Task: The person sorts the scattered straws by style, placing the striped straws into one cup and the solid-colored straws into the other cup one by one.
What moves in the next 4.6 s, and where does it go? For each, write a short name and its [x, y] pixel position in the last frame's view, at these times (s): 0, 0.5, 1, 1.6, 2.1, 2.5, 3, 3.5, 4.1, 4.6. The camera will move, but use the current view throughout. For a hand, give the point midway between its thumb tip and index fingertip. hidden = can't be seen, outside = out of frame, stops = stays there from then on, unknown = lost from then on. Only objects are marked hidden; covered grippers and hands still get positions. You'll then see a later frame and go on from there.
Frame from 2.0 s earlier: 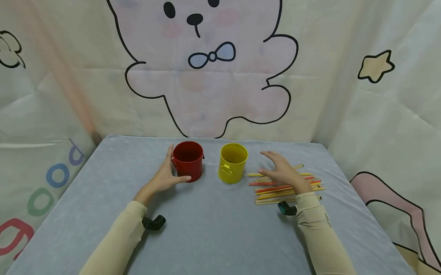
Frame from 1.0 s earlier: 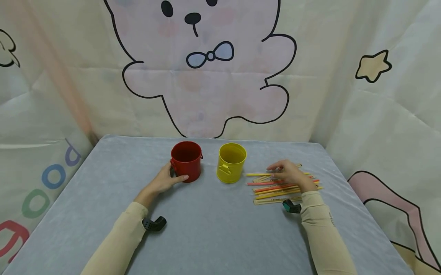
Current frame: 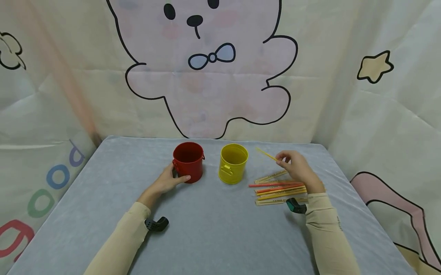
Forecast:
yellow straw: [277, 160] [283, 144] [294, 122] [273, 115] [244, 112] [218, 127] [206, 136] [203, 139] stops
right hand: [280, 162] [286, 143] [296, 123] [276, 115] [246, 112] [222, 124] [210, 133] [205, 135] [207, 133] [215, 130]

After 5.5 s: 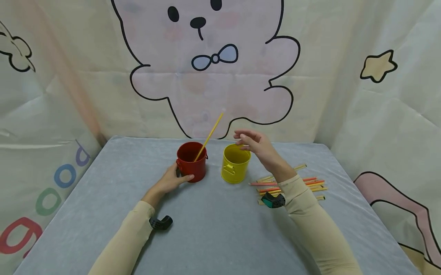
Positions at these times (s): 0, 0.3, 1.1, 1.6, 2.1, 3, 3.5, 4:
red straw: [275, 183] [275, 183] [275, 183] [275, 183] [282, 182] [285, 182] [288, 176] [281, 164]
right hand: [241, 134] [252, 140] [274, 165] [282, 180] [281, 183] [279, 187] [280, 177] [280, 166]

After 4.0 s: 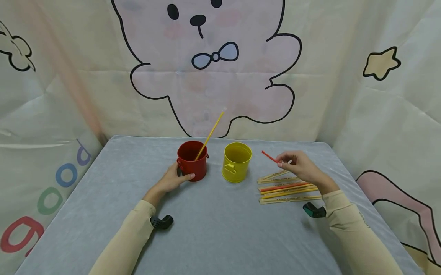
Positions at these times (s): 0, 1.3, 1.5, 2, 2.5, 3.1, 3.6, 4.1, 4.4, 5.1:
red straw: [282, 164] [267, 148] [260, 144] [251, 128] [246, 117] [226, 124] [217, 133] [213, 138] stops
right hand: [281, 165] [272, 142] [268, 137] [260, 121] [255, 110] [235, 116] [225, 124] [218, 131] [214, 133] [230, 130]

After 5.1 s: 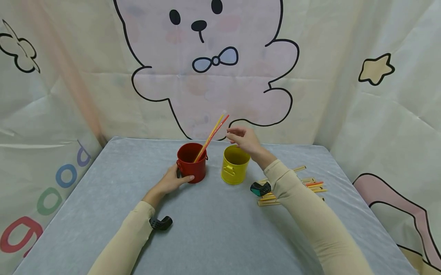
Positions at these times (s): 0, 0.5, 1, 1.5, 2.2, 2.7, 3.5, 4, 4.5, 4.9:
red straw: [310, 185] [310, 185] [310, 185] [310, 185] [288, 187] [289, 186] [293, 190] [292, 183] [288, 174] [284, 169]
right hand: [229, 132] [240, 139] [253, 157] [276, 172] [287, 188] [289, 190] [289, 192] [292, 186] [288, 176] [285, 167]

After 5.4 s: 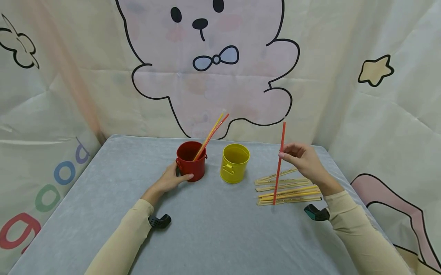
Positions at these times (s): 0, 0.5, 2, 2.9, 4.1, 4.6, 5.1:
red straw: [279, 162] [265, 155] [231, 125] [216, 139] [212, 143] stops
right hand: [285, 155] [273, 146] [243, 119] [221, 136] [217, 141] [230, 139] [249, 155]

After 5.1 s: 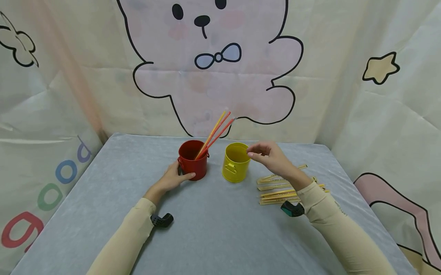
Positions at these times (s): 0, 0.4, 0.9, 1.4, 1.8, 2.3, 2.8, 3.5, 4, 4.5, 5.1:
yellow straw: [291, 192] [291, 192] [291, 192] [291, 190] [292, 190] [293, 189] [297, 181] [301, 158] [300, 145] [286, 144] [269, 135]
right hand: [251, 154] [270, 172] [286, 187] [289, 192] [288, 192] [290, 190] [295, 178] [299, 156] [301, 146] [294, 136] [281, 128]

